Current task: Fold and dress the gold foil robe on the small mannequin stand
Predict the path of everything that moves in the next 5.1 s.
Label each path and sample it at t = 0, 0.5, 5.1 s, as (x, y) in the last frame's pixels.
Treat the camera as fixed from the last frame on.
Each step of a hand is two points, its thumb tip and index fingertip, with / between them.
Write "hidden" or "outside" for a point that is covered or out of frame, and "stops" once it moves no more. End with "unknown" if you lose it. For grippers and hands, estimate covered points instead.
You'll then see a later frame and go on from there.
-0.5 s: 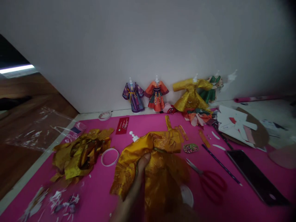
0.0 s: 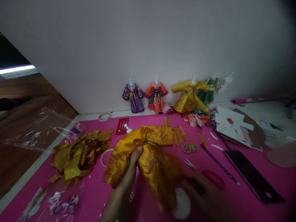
gold robe on small white mannequin: (148, 159) (150, 159) (164, 181)
left hand: (140, 143)/(137, 139) (139, 141)/(137, 138) (165, 164)/(168, 162)
right hand: (182, 183)/(182, 180) (183, 181)/(181, 186) (166, 166)/(162, 157)

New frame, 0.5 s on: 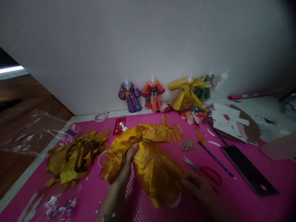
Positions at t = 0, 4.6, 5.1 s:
gold robe on small white mannequin: (147, 159) (162, 179) (161, 182)
left hand: (136, 141)/(133, 138) (163, 163)/(166, 161) unknown
right hand: (181, 179)/(179, 184) (164, 165)/(160, 156) (164, 170)/(161, 157)

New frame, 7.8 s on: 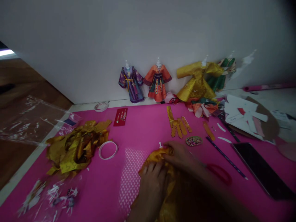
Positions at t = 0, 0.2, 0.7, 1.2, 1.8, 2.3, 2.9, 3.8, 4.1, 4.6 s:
gold robe on small white mannequin: (169, 179) (170, 178) (170, 176) (172, 171) (171, 173) (166, 169) (164, 168) (162, 166) (162, 164) (160, 162)
small curved white strip: (225, 139) (225, 139) (225, 139) (218, 139) (209, 137) (169, 155) (166, 157) (166, 157) hidden hidden
right hand: (165, 155)/(163, 145) (166, 155)/(163, 151) (164, 155)/(163, 149) (215, 134)/(217, 134) (207, 136)/(205, 131) (172, 155)/(173, 157) (169, 158)/(169, 158) (169, 157)/(164, 153) (174, 157)/(171, 160) (172, 158)/(170, 161)

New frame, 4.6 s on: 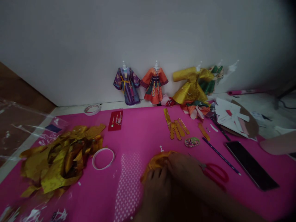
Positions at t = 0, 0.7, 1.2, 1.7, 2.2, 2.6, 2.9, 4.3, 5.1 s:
gold robe on small white mannequin: (162, 166) (161, 166) (161, 166) (160, 166) (161, 167) (160, 167) (160, 167) (162, 167) (174, 178)

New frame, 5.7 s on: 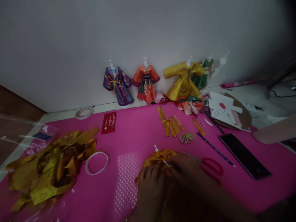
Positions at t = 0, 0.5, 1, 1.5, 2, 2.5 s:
gold robe on small white mannequin: (166, 176) (163, 170) (160, 167) (160, 167) (167, 176) (170, 179)
small curved white strip: (167, 164) hidden hidden hidden (167, 160) (196, 144)
right hand: (171, 167)/(171, 171) (162, 165)/(163, 162) (164, 163)/(165, 164) (167, 162)/(166, 165) (172, 158)/(171, 162) (200, 142)/(195, 143)

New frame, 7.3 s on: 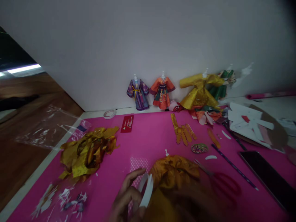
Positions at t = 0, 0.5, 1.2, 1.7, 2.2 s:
thin white tape roll: (146, 191) (147, 199) (158, 186) (161, 182) (164, 182)
left hand: (144, 202)/(143, 210) (127, 195)/(135, 188) (144, 185)/(148, 183) (150, 186)/(157, 176) (154, 188)/(160, 174)

